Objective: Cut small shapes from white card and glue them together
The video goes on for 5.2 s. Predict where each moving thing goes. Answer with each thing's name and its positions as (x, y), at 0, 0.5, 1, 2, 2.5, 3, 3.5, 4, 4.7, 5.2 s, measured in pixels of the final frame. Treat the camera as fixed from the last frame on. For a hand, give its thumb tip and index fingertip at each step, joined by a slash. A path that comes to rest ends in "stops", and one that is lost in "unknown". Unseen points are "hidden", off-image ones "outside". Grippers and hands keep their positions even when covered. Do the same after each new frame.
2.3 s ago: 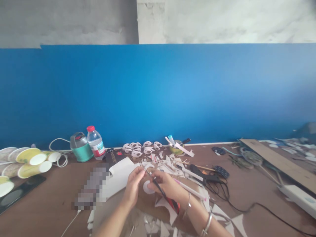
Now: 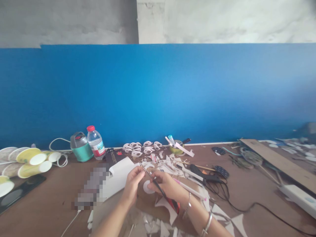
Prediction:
black-handled scissors: (153, 180) (153, 180) (154, 180) (167, 165) (177, 160) (177, 169) (175, 168) stops
left hand: (146, 171)/(144, 176) (146, 170)/(144, 176) (145, 170)/(144, 176) (146, 183)/(148, 187) (144, 174)/(144, 175) (142, 173)/(145, 177) (141, 172)/(144, 175) (135, 174)/(139, 168) (137, 174)/(141, 170) (138, 175)/(143, 171)
right hand: (148, 187)/(151, 185) (148, 187)/(152, 185) (149, 187)/(153, 186) (169, 170)/(167, 169) (180, 164)/(177, 166) (183, 175)/(178, 168) (179, 173)/(177, 168) (180, 169)/(181, 173) (180, 169)/(177, 169) (179, 169)/(176, 166)

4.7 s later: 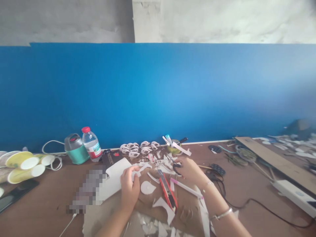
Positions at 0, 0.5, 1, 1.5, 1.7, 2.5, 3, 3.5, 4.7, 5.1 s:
black-handled scissors: (174, 165) (173, 165) (173, 166) (172, 166) (172, 165) (171, 165) (169, 159) (161, 166) (155, 171) (154, 172)
small white card scrap: hidden hidden hidden hidden hidden (151, 226) (151, 182) (155, 171) (150, 163) (150, 163)
left hand: (134, 175)/(138, 170) (136, 176)/(141, 172) (137, 176)/(141, 172) (147, 174)/(148, 171) (145, 171)/(146, 168) (143, 226)/(151, 227) (150, 183)/(149, 187) (156, 174)/(154, 172) (150, 164)/(149, 168) (150, 164)/(149, 170)
right hand: (178, 168)/(175, 168) (177, 168)/(173, 166) (177, 168)/(173, 166) (176, 168)/(172, 167) (175, 168)/(171, 166) (175, 168)/(170, 165) (167, 166)/(165, 159) (158, 174)/(158, 164) (148, 178)/(152, 175) (148, 179)/(147, 175)

